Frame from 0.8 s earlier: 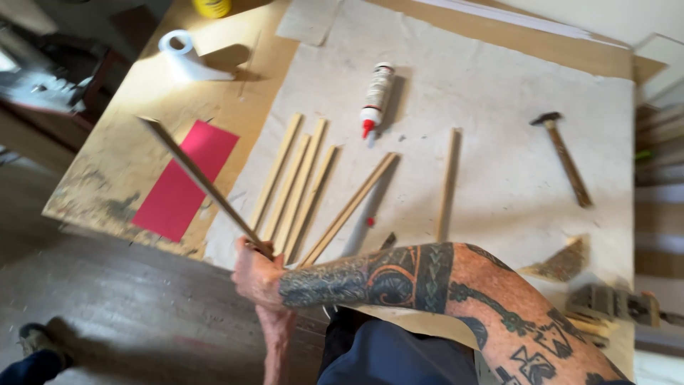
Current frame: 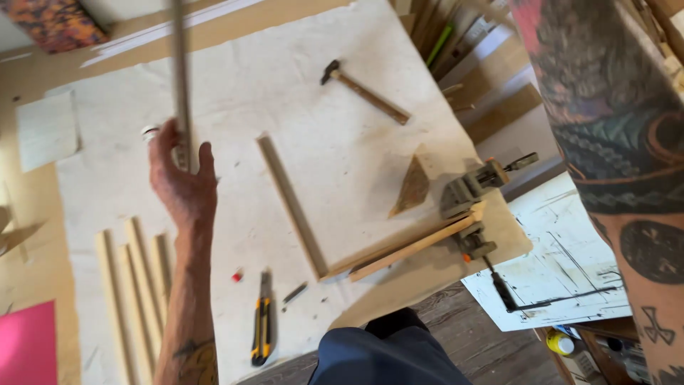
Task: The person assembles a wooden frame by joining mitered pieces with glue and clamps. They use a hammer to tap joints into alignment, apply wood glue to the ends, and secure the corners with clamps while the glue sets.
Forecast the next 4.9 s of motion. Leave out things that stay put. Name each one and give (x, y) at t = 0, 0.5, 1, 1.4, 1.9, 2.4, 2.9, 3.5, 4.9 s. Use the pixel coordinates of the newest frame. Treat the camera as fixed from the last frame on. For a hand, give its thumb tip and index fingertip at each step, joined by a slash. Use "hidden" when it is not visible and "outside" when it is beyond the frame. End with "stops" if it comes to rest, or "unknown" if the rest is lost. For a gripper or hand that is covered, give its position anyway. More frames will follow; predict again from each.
L-shaped wooden frame half: (181, 75) (431, 108) (436, 126) (432, 125) (416, 115) (420, 111) (423, 116) (423, 116) (428, 136)
wooden-handled hammer: (363, 92) (363, 92) (363, 92) (364, 73) (327, 74) (327, 74) (327, 74) (327, 74) hidden
paint-speckled triangular wood block: (411, 187) (411, 187) (411, 187) (411, 187) (411, 187) (417, 186) (416, 186) (457, 194) (461, 197)
left hand: (204, 146)/(168, 121) (318, 150)/(319, 139) (344, 119)/(340, 108) (351, 74)/(355, 69) (385, 135)/(381, 127) (408, 198)/(407, 187) (408, 203)/(399, 190) (451, 209)/(439, 195) (414, 261)/(422, 240)
right hand: (307, 62)/(301, 36) (444, 116)/(445, 97) (445, 128)/(447, 117) (443, 127)/(441, 116) (429, 118)/(427, 107) (426, 116)/(431, 102) (483, 143)/(489, 130) (538, 230)/(534, 217) (464, 197)/(449, 160)

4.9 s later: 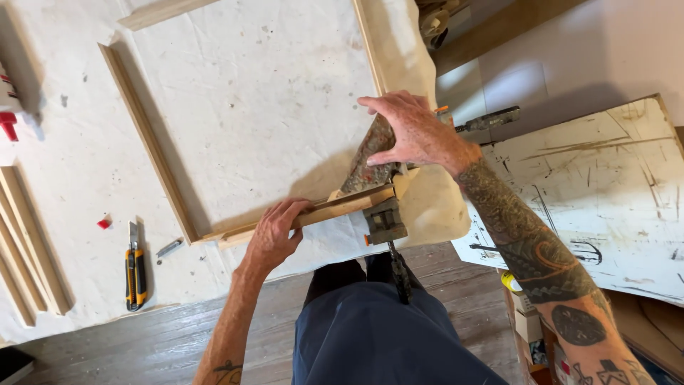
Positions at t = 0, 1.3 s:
right hand: (366, 166)/(359, 105) (389, 95)/(395, 78)

